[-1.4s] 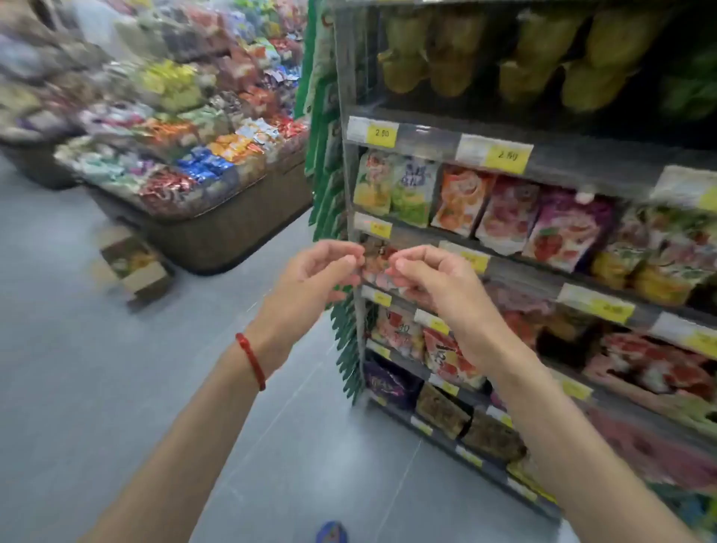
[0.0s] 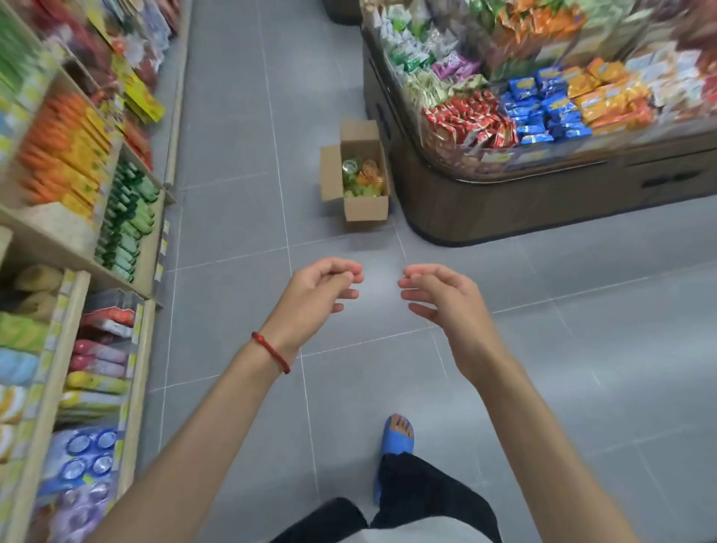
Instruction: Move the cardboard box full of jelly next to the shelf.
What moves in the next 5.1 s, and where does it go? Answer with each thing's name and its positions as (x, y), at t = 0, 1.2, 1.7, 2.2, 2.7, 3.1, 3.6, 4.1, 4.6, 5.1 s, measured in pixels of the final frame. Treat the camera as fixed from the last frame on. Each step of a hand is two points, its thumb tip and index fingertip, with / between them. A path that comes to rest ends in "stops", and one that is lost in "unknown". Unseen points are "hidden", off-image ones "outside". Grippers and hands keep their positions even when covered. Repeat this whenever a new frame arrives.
open cardboard box: (362, 177) (362, 177) (362, 177) (362, 176) (364, 181) (356, 172) (339, 154) (328, 145) (316, 147) (287, 143)
left hand: (346, 273)/(360, 270) (341, 73)/(347, 70) (346, 130)/(347, 133) (345, 169)/(333, 172) (341, 168)/(339, 171) (332, 155)/(331, 158) (313, 134)/(309, 137) (308, 113)/(303, 108) (317, 96)/(318, 98) (321, 80)/(321, 85)
right hand: (415, 278)/(401, 274) (373, 76)/(368, 75) (378, 129)/(375, 129) (376, 166)/(388, 169) (381, 167)/(386, 173) (375, 154)/(379, 162) (362, 135)/(366, 145) (352, 137)/(347, 142) (332, 146)/(317, 144) (269, 140)/(257, 148)

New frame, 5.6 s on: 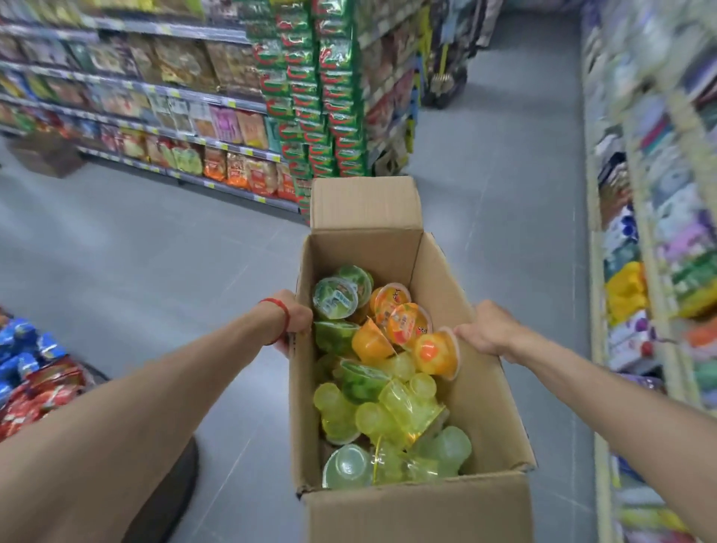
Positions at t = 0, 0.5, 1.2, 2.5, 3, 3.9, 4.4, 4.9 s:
open cardboard box: (398, 364) (473, 239) (506, 133) (465, 132) (447, 190) (416, 223) stops
left hand: (304, 328)/(302, 328) (402, 214)/(400, 216) (462, 116)/(456, 120) (447, 140)/(448, 140) (433, 201)/(435, 200) (406, 234)/(404, 237) (425, 212)/(421, 217) (452, 195)/(450, 196)
right hand: (448, 329)/(464, 329) (509, 224)/(523, 231) (532, 128)/(540, 137) (466, 125)/(474, 127) (452, 182)/(457, 182) (428, 214)/(430, 215) (434, 195)/(433, 194) (445, 178)/(443, 179)

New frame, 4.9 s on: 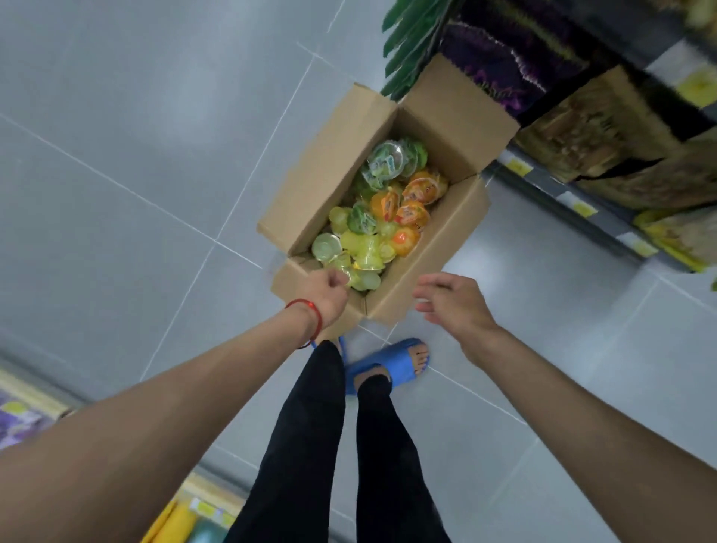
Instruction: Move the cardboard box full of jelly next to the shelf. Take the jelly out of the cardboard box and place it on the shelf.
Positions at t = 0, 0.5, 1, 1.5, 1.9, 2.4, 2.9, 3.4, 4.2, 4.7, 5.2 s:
orange jelly cup: (404, 240) (404, 240) (404, 240) (403, 235) (388, 246) (400, 246) (455, 295) outside hidden hidden hidden
orange jelly cup: (411, 215) (411, 215) (411, 215) (407, 215) (414, 213) (446, 215) (533, 282) outside hidden hidden hidden
left hand: (339, 291)/(349, 287) (349, 270)/(358, 265) (403, 242)/(400, 237) (412, 228)/(384, 233) (393, 228)/(378, 242) (384, 234)/(396, 235) (437, 270)/(461, 273) outside unknown
right hand: (420, 291)/(414, 283) (426, 236)/(413, 232) (448, 197)/(437, 200) (414, 219)/(399, 206) (426, 208)/(414, 199) (448, 219)/(443, 199) (535, 301)/(529, 274) outside unknown

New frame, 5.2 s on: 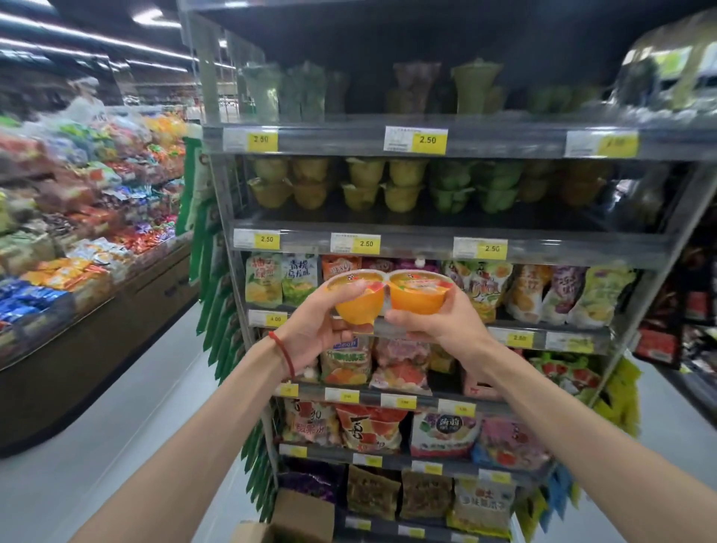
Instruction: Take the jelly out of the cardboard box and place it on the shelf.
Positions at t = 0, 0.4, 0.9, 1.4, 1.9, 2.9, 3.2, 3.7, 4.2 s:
orange jelly cup: (357, 297) (355, 269) (402, 230) (532, 197) (565, 208) (570, 214) stops
orange jelly cup: (418, 292) (421, 272) (470, 241) (599, 212) (636, 209) (628, 216) stops
left hand: (369, 285)/(373, 285) (380, 288)/(369, 259) (427, 248)/(410, 218) (569, 214)/(534, 194) (606, 213)/(554, 202) (506, 247)/(500, 224) (379, 319)/(382, 303) (248, 430)/(254, 421) (233, 536)/(237, 531)
right hand: (388, 320)/(407, 283) (384, 291)/(411, 263) (438, 258)/(468, 230) (581, 228)/(599, 208) (617, 216)/(625, 209) (563, 260)/(595, 239) (432, 313)/(426, 299) (279, 415)/(271, 419) (266, 509)/(260, 514)

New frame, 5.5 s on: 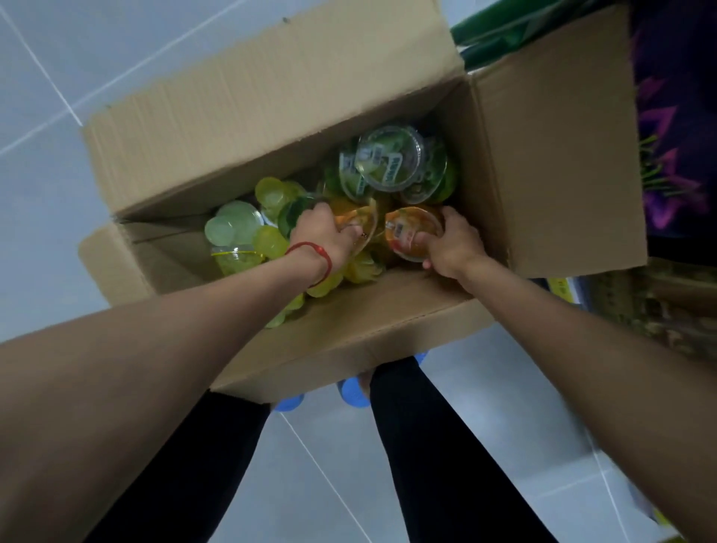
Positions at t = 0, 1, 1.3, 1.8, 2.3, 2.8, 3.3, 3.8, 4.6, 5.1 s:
orange jelly cup: (412, 233) outside hidden hidden hidden hidden hidden hidden hidden hidden

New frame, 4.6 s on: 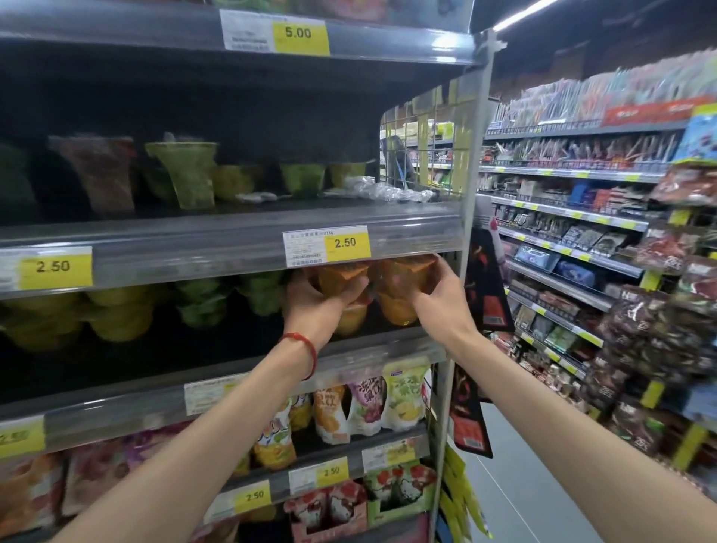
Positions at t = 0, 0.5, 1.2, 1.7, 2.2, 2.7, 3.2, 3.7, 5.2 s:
left hand: (368, 279)/(340, 264) (366, 278)/(328, 252) (366, 279)/(326, 257) (352, 287)/(323, 272) (235, 454)/(231, 420) outside outside outside outside
right hand: (391, 274)/(406, 253) (396, 269)/(417, 246) (395, 279)/(417, 254) (394, 312)/(416, 285) (275, 464)/(273, 433) outside outside outside outside

